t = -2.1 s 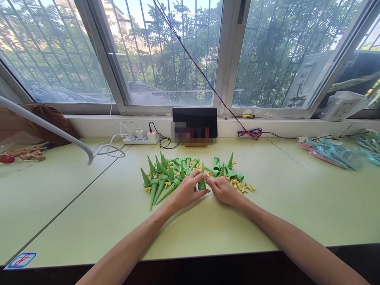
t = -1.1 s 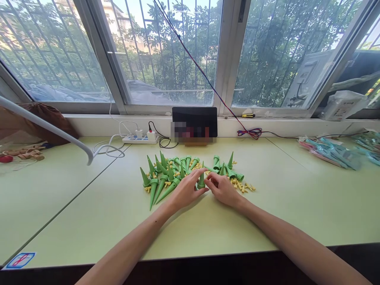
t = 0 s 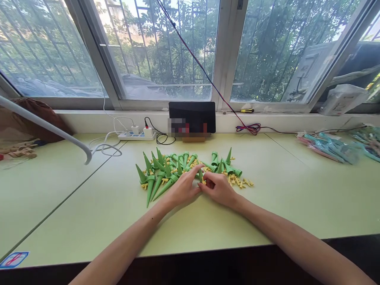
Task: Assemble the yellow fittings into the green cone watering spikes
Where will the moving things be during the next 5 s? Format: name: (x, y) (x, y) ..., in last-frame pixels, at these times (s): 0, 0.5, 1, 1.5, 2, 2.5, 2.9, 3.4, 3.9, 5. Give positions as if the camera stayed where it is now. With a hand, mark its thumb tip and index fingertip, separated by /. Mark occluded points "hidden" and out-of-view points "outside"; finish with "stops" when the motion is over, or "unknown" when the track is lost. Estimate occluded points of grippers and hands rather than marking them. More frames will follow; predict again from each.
green cone watering spike: (201, 177) (201, 176) (201, 176) (200, 176) (200, 176) (200, 176) (200, 176) (200, 178) (199, 176) (209, 183)
left hand: (200, 185)/(206, 166) (200, 186)/(205, 167) (201, 186)/(206, 167) (201, 186)/(206, 168) (202, 186)/(206, 169) (201, 186)/(205, 170) (201, 186)/(205, 169) (204, 186)/(205, 167) (200, 177)/(206, 166) (205, 175)/(199, 184)
right hand: (201, 184)/(207, 185) (202, 185)/(208, 186) (204, 185)/(209, 186) (203, 183)/(209, 186) (204, 182)/(209, 186) (204, 182)/(210, 186) (204, 182)/(210, 186) (204, 181)/(209, 186) (203, 183)/(204, 185) (214, 172)/(216, 179)

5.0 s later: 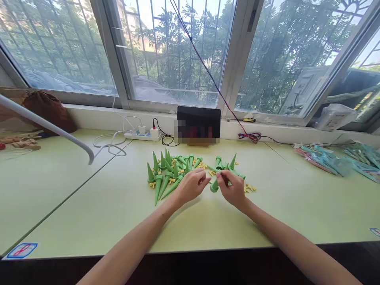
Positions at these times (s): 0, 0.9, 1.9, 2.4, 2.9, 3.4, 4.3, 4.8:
green cone watering spike: (216, 184) hidden (208, 157) stops
green cone watering spike: hidden (197, 175) (197, 175) (197, 175) (202, 180) (207, 179) (220, 178) (215, 176)
left hand: (209, 178)/(203, 186) (212, 184)/(208, 193) (214, 185)/(204, 195) (212, 188)/(211, 196) (214, 196)/(212, 202) (212, 183)/(206, 194) (204, 179)/(205, 185) (203, 187)/(209, 182)
right hand: (219, 175)/(220, 182) (210, 150)/(208, 152) (197, 161)/(194, 163) (193, 169)/(192, 171) (197, 177)/(194, 174) (205, 189)/(199, 174) (206, 183)/(202, 174) (208, 177)/(208, 167)

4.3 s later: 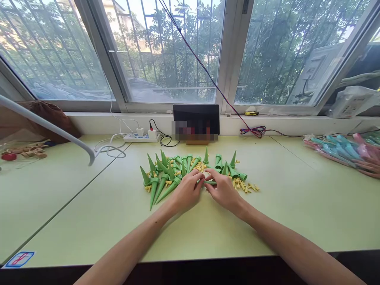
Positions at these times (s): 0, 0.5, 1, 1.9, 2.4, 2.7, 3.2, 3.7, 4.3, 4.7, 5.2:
green cone watering spike: (210, 183) (204, 181) (199, 177) stops
left hand: (204, 179)/(206, 185) (204, 188)/(209, 182) (201, 183)/(202, 182) (202, 182)/(200, 185) (201, 181)/(205, 176) (202, 179)/(205, 174) (203, 176)/(204, 176) stops
right hand: (207, 184)/(202, 174) (208, 177)/(207, 166) (206, 180)/(204, 170) (208, 183)/(203, 171) (209, 183)/(203, 178) (210, 184)/(204, 182) (208, 182)/(202, 182) (208, 177)/(204, 176) stops

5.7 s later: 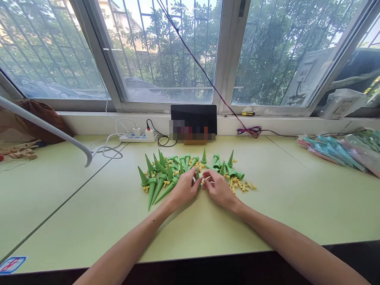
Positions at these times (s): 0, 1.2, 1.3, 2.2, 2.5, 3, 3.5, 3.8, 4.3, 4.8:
left hand: (202, 178)/(202, 177) (201, 177)/(202, 176) (201, 176)/(202, 175) (202, 177)/(201, 178) (200, 176)/(201, 175) (201, 177)/(202, 177) (203, 177)/(202, 180) (206, 176)/(206, 180) (200, 168)/(201, 176) (201, 170)/(199, 169)

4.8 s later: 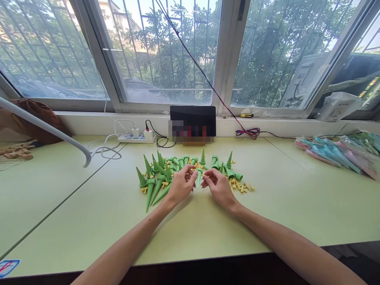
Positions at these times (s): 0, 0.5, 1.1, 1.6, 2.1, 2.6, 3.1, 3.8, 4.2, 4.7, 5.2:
green cone watering spike: (199, 177) (200, 177) (200, 181) (197, 179) (201, 172) (199, 177) (201, 171) (202, 169) (200, 173) (198, 174) (199, 176)
left hand: (200, 172)/(198, 171) (201, 171)/(198, 168) (201, 174)/(200, 170) (199, 173)/(200, 168) (196, 166)/(196, 174) (199, 168)/(198, 183) (203, 174)/(201, 181) (201, 174)/(203, 171) (197, 169)/(196, 180) (198, 168)/(198, 185) (200, 171)/(199, 185)

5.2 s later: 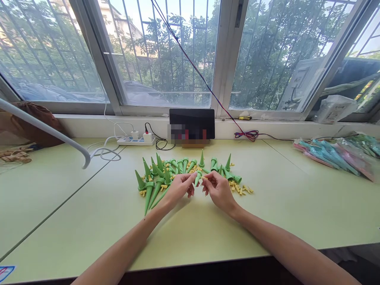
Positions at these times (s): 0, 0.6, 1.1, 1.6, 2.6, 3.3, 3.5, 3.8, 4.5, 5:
green cone watering spike: (198, 179) (198, 183) (199, 178) (201, 172) (196, 180) (201, 173) (201, 174) (202, 171) (196, 181) (197, 183)
left hand: (199, 173)/(198, 187) (201, 178)/(200, 185) (200, 179)/(198, 185) (200, 177)/(196, 182) (198, 173)/(195, 187) (201, 178)/(205, 177) (201, 178)/(206, 176) (199, 173)/(198, 171) (199, 173)/(198, 188) (200, 176)/(198, 186)

